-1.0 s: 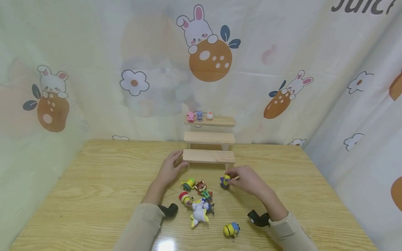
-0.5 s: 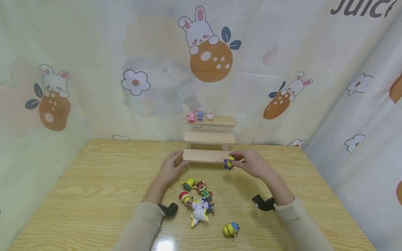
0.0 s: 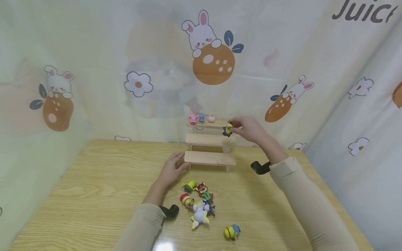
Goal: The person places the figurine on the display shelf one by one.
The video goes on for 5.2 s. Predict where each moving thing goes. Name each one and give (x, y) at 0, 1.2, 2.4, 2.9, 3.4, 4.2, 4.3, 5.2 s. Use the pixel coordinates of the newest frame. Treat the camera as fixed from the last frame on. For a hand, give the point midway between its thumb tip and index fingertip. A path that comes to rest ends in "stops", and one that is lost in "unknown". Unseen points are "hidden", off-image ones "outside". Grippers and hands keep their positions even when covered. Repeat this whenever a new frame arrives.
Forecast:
yellow minion figurine with dark cape: (227, 130) (222, 118) stops
yellow minion figurine with blue trousers: (232, 232) (232, 232) (232, 232) (232, 232) (232, 232) (230, 232) (229, 233) (232, 205)
right hand: (235, 126) (229, 114) (229, 114) (235, 112) (241, 144) (232, 232) (233, 235) (236, 204)

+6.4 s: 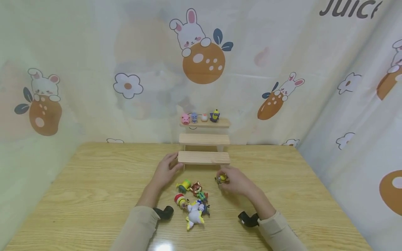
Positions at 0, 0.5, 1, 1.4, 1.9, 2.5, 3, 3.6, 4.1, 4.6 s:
yellow minion figurine with blue trousers: (222, 179) (219, 179) (219, 177) (218, 176) (217, 176) (217, 176) (219, 172) (227, 140) (227, 117) (225, 119)
right hand: (225, 180) (223, 180) (222, 176) (223, 173) (220, 175) (221, 175) (222, 171) (231, 139) (232, 116) (230, 117)

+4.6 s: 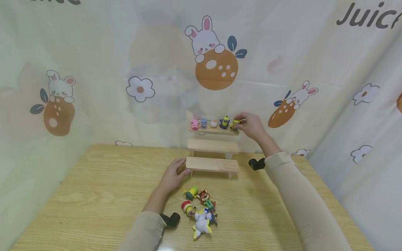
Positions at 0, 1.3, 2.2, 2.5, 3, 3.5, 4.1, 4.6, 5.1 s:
right hand: (240, 123) (240, 122) (235, 139) (216, 168) (206, 196) (211, 198) (210, 193) (211, 192) (212, 190)

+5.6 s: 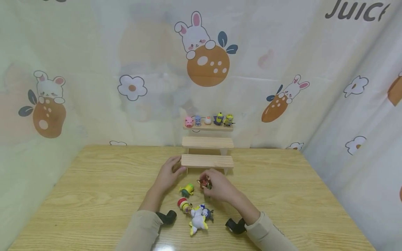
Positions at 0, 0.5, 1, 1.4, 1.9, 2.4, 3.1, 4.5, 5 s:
fox figurine with green shirt: (205, 183) (203, 182) (203, 168) (199, 140) (193, 134) stops
right hand: (209, 183) (207, 179) (208, 165) (203, 138) (199, 128) (199, 125) (199, 124) (202, 177) (203, 209)

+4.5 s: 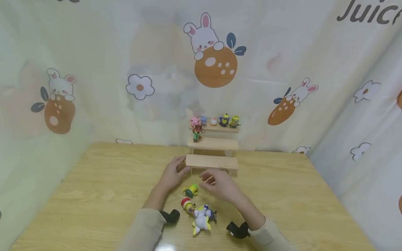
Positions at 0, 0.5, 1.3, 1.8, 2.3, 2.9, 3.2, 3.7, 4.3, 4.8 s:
fox figurine with green shirt: (197, 133) (197, 133) (236, 181) (235, 180) (229, 173) (228, 166) (231, 160) (206, 140) (196, 134) (195, 134)
right hand: (207, 178) (207, 210) (239, 184) (235, 180) (232, 172) (235, 164) (239, 154) (212, 136) (202, 127) (201, 126)

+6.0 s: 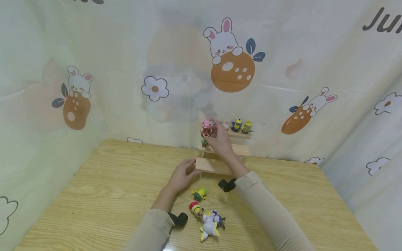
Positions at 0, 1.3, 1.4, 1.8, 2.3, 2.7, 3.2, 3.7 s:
yellow minion figurine with green outfit: (199, 195) (199, 195) (199, 195) (199, 193) (201, 191) (210, 186) (215, 184) (218, 190)
right hand: (214, 128) (208, 189) (207, 187) (206, 190) (206, 191) (214, 187) (218, 182) (222, 189)

